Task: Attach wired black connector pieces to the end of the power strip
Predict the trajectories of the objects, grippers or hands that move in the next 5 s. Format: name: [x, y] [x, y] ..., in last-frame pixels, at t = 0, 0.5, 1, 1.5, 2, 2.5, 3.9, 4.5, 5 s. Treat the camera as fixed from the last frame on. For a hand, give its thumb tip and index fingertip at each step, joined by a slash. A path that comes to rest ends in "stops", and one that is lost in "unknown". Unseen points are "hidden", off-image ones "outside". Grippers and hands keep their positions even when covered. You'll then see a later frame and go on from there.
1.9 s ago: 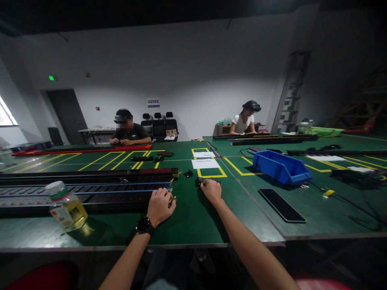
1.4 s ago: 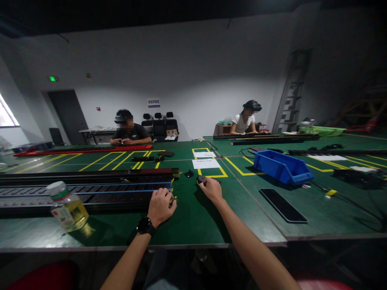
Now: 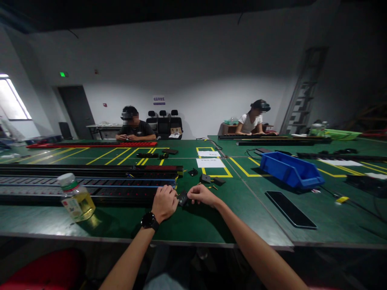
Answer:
small connector with yellow-green wire: hidden hidden hidden hidden hidden hidden [200, 184] [193, 193] [188, 196]
left hand: [175, 197]/[176, 198] [180, 200]/[176, 198] [178, 200]/[176, 198] [177, 199]/[176, 197] [177, 199]/[176, 197] [176, 198]/[175, 197] [177, 198]/[178, 194] [177, 198]/[178, 193] [180, 198]/[182, 192]
right hand: [187, 196]/[188, 198] [186, 200]/[184, 199] [185, 197]/[183, 198] [181, 198]/[184, 198] [206, 179]/[206, 181] [215, 184]/[211, 184] [203, 186]/[203, 186] [196, 186]/[195, 187] [189, 189]/[189, 190]

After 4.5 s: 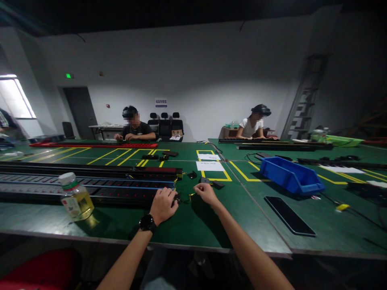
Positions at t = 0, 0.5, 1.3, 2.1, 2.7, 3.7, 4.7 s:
small connector with yellow-green wire: [192, 196] [187, 199] [186, 199] [187, 201] [188, 202] [189, 205] [188, 206]
right hand: [195, 188]/[194, 190] [188, 191]/[189, 192] [188, 191]/[189, 193] [188, 192]/[188, 193] [188, 193]/[189, 194] [188, 195]/[189, 196] [189, 196]/[189, 197]

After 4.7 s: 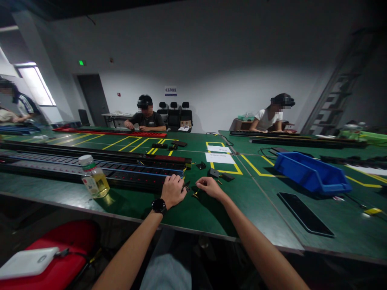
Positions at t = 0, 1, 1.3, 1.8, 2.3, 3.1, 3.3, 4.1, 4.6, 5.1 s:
small connector with yellow-green wire: [195, 194] [198, 193] [198, 192] [196, 184] [181, 172] [184, 171] [185, 171] [185, 173] stops
left hand: [185, 188]/[183, 186] [186, 186]/[185, 182] [196, 191]/[194, 192] [194, 182]/[193, 186] [180, 168]/[179, 171] [182, 169]/[179, 172] [184, 170]/[181, 174] [185, 168]/[184, 176] stops
right hand: [196, 185]/[196, 186] [196, 183]/[197, 184] [195, 181]/[196, 182] [202, 171]/[200, 170] [203, 174]/[202, 177] [202, 174]/[202, 182] stops

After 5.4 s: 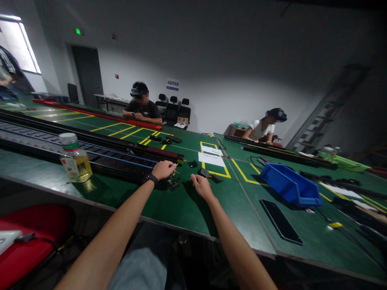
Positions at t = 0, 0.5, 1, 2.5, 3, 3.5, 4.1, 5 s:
black connector block with yellow wire: [204, 172] [204, 172] [204, 172] [202, 175] [199, 175] [181, 174] [178, 178] [177, 178]
right hand: [192, 175]/[190, 182] [191, 175]/[190, 183] [191, 175]/[190, 183] [202, 171]/[203, 171] [198, 176]/[195, 173] [188, 182]/[181, 179] [184, 183]/[179, 178] [182, 182]/[177, 177]

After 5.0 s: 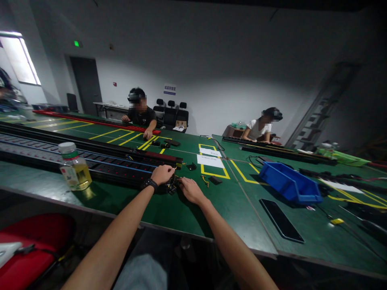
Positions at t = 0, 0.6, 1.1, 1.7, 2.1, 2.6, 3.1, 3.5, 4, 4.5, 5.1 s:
small connector with yellow-green wire: hidden hidden hidden hidden [197, 183] [190, 186] [190, 185] [190, 184] [187, 187] [187, 189] [183, 178]
right hand: [181, 186]/[177, 181] [188, 185]/[184, 181] [190, 184]/[186, 179] [202, 178]/[201, 171] [198, 181]/[197, 183] [194, 186]/[190, 186] [194, 186]/[189, 185] [191, 184]/[189, 185] [192, 186]/[188, 186] [191, 187]/[189, 189] [185, 177]/[185, 183]

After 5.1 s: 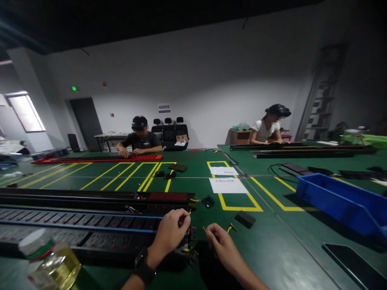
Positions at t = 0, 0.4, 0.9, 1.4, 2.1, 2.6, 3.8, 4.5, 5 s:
small connector with yellow-green wire: [205, 230] [194, 207] [191, 210] [190, 213] [190, 213] [190, 213] hidden hidden hidden
left hand: [188, 215]/[189, 225] [193, 207]/[193, 209] [188, 204]/[186, 208] [188, 207]/[188, 211] [186, 207]/[187, 208] [187, 207]/[188, 209] [190, 210]/[194, 210] stops
right hand: [208, 230]/[209, 238] [193, 209]/[196, 214] [199, 217]/[194, 207] [198, 219]/[192, 210] [198, 221]/[191, 211] [198, 222]/[190, 210] [232, 199]/[232, 201] [238, 212]/[239, 215] [221, 197]/[228, 203]

